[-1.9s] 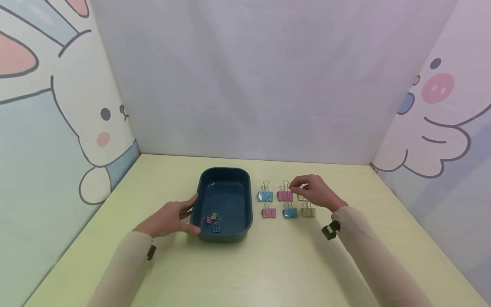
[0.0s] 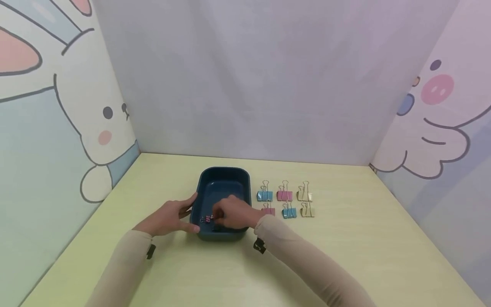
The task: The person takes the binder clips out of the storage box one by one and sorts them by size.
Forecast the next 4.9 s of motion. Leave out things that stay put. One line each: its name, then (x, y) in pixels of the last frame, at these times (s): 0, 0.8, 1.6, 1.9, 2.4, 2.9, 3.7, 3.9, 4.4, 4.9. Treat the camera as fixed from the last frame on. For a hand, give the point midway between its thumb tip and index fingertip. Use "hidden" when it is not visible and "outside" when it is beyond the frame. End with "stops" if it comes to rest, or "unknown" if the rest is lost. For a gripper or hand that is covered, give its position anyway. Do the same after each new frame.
small blue binder clip: hidden (217, 225) (239, 211) (255, 210) (268, 226) stops
right hand: (212, 225) (216, 222) (240, 210) (257, 210) (268, 225) (268, 226) (262, 212) (255, 205) (223, 199) (208, 205)

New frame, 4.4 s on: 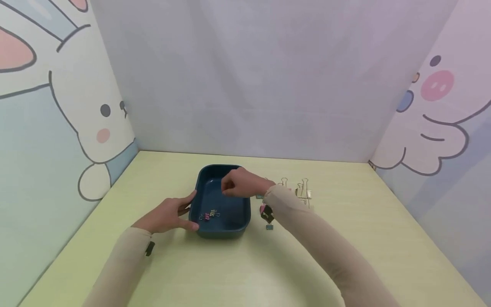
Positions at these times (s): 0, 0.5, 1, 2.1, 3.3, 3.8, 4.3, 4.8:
small yellow binder clip: (213, 213) (213, 213) hidden (222, 196) (277, 215) (290, 225) stops
right hand: (222, 196) (208, 203) (209, 215) (218, 194) (273, 216) (290, 226) (289, 226) (281, 213)

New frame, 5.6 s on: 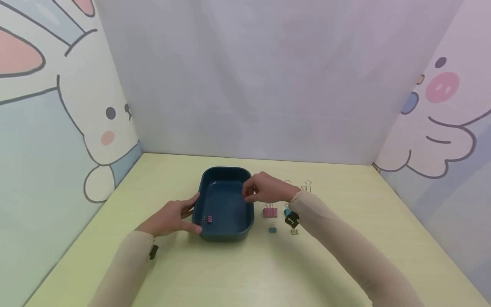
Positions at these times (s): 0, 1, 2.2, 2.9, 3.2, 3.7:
small pink binder clip: (209, 219) (209, 219) (219, 210) (267, 195) (294, 206) hidden
right hand: (244, 203) (202, 213) (215, 210) (266, 194) (293, 205) unknown

